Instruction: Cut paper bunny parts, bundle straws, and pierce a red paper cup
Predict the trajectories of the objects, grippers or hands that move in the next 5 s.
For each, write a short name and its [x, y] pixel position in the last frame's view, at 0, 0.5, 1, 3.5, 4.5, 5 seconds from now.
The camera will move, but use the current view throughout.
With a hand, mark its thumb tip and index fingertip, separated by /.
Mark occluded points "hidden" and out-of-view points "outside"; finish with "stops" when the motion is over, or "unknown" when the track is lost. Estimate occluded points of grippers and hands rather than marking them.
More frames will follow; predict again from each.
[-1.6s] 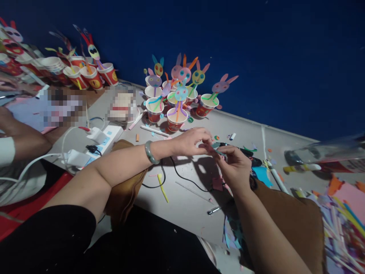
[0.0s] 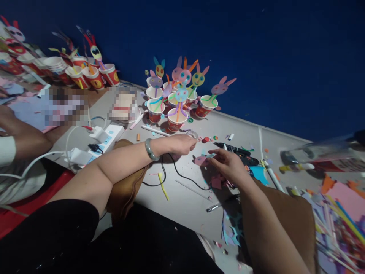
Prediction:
pink paper bunny head with blue ears: [201, 160] [196, 164] [191, 162] stops
left hand: [186, 149]/[191, 151] [181, 153]/[182, 156] [183, 152]/[183, 155] [183, 185]/[187, 185] [183, 184]/[189, 185] [180, 186]/[186, 189]
right hand: [207, 158]/[206, 154] [198, 163]/[204, 169] [209, 166]/[208, 161] [233, 203]/[232, 199] unknown

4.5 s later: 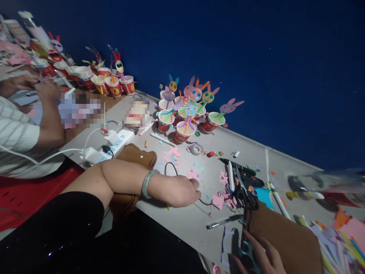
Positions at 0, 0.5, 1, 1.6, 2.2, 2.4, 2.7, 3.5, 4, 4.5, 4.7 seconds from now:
light blue paper scrap with cutouts: hidden hidden [236, 227] [234, 229] [232, 231] [231, 227] [231, 224] [226, 219] stops
left hand: [185, 196]/[190, 197] [182, 197]/[187, 201] [183, 197]/[188, 201] [183, 197]/[188, 202] [183, 196]/[189, 198] [183, 196]/[188, 198] [184, 198]/[188, 198] [184, 206]/[190, 199] [184, 202]/[188, 199] stops

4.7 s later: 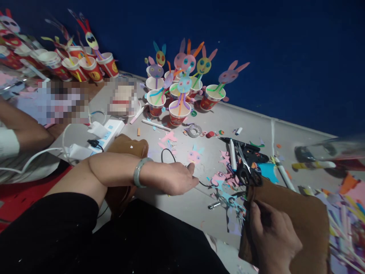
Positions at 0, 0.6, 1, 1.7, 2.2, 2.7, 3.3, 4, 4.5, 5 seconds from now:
clear pen with black grip: [220, 202] [220, 202] [220, 202] [220, 202] [220, 202] [220, 202] [220, 202] [235, 190] hidden hidden
left hand: [182, 187]/[188, 185] [184, 186]/[187, 184] [184, 187]/[188, 184] [183, 187]/[189, 184] [183, 180]/[190, 179] [178, 175]/[188, 174] [180, 175]/[186, 177] [180, 175]/[186, 177] [182, 175]/[188, 175] [179, 177]/[190, 175]
right hand: [253, 203]/[257, 199] [254, 203]/[257, 199] [253, 203]/[257, 199] [253, 203]/[257, 199] [253, 203]/[257, 200] [249, 173]/[252, 171] [252, 183]/[251, 183] [246, 195]/[242, 197] unknown

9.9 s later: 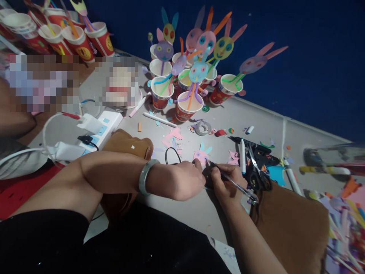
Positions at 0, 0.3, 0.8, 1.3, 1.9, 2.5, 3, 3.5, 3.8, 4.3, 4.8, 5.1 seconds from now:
clear pen with black grip: [232, 181] [233, 181] [231, 181] [222, 176] [221, 175] [222, 176] [222, 176] [229, 179] [221, 176] stops
right hand: [214, 167]/[215, 167] [214, 166]/[216, 167] [213, 167]/[214, 166] [207, 166]/[208, 163] [207, 166]/[207, 162] [207, 166]/[208, 163] [208, 166]/[208, 163] [212, 166]/[213, 164] [208, 166]/[208, 162] stops

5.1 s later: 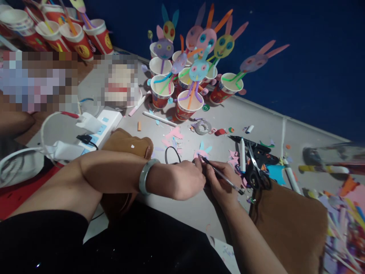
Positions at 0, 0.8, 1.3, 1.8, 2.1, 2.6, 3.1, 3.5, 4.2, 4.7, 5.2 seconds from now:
clear pen with black grip: [221, 175] [224, 176] [221, 174] [221, 175] [225, 176] [266, 213] [244, 236] [245, 233] [243, 224] stops
white marker: hidden hidden hidden hidden hidden hidden outside outside outside outside [306, 243]
left hand: [193, 178]/[205, 169] [192, 178]/[206, 168] [192, 178]/[205, 168] [193, 179]/[205, 168] [192, 179]/[204, 170] [186, 177]/[193, 178] [191, 176]/[195, 175] [196, 177]/[198, 172] [200, 184]/[199, 175] [202, 186]/[200, 180] [238, 201]/[222, 192]
right hand: [208, 165]/[208, 162] [209, 166]/[209, 163] [207, 165]/[207, 162] [207, 165]/[208, 162] [210, 165]/[211, 162] [246, 180]/[245, 175] [243, 210]/[232, 198] [236, 202]/[222, 191] outside outside [279, 251]/[268, 238]

